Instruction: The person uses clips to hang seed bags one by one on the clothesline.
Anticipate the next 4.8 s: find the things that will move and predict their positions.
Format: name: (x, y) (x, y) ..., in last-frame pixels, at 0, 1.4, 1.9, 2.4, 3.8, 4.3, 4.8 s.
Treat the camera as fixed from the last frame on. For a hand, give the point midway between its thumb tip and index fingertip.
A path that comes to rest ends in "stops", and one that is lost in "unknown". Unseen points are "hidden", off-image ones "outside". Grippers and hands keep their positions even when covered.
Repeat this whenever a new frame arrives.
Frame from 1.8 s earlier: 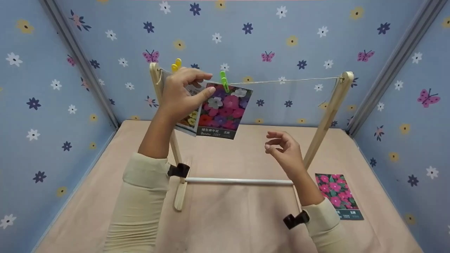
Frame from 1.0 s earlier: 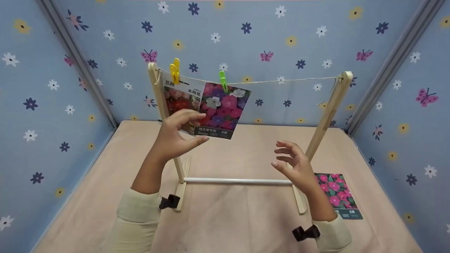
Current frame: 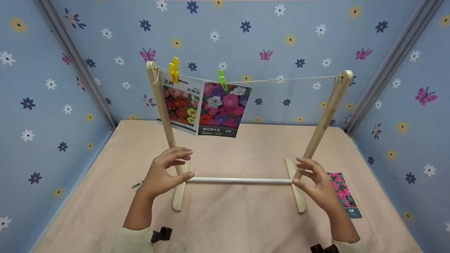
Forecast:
left hand: (188, 160) (141, 180) (131, 182) (127, 184) (129, 184) (133, 183) (134, 185)
right hand: (290, 167) (338, 182) (347, 186) (354, 190) (348, 205) stops

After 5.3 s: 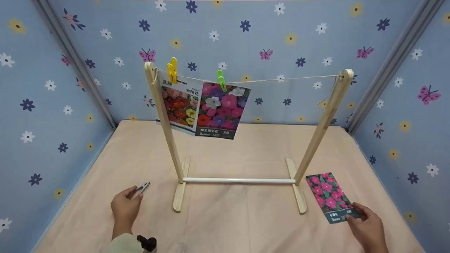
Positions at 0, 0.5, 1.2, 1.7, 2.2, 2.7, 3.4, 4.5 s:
pink flower seed bag with green leaves: (332, 197) (332, 197) (334, 197) (343, 193) (343, 189) (341, 187) (327, 180) (310, 174)
grey-white clothespin: (142, 188) (142, 188) (141, 192) (145, 192) (156, 191) (170, 188) (192, 179) (228, 167)
left hand: (135, 187) (135, 187) (132, 190) (135, 191) (146, 190) (161, 187) (183, 176) (219, 163)
right hand: (344, 205) (342, 205) (350, 206) (359, 203) (354, 200) (349, 197) (334, 190) (318, 185)

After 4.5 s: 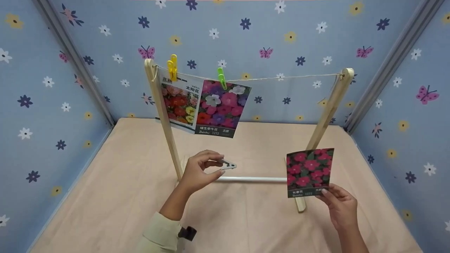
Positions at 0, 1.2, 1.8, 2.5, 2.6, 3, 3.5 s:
pink flower seed bag with green leaves: (309, 173) (299, 150) (292, 134) (290, 119) (289, 117) stops
grey-white clothespin: (228, 165) (255, 122) (263, 86) (271, 81) (272, 82) (273, 86) (274, 87)
left hand: (219, 161) (245, 120) (252, 82) (260, 74) (262, 75) (263, 79) (264, 80)
right hand: (317, 184) (312, 164) (305, 148) (302, 135) (302, 134) (299, 132) (296, 133)

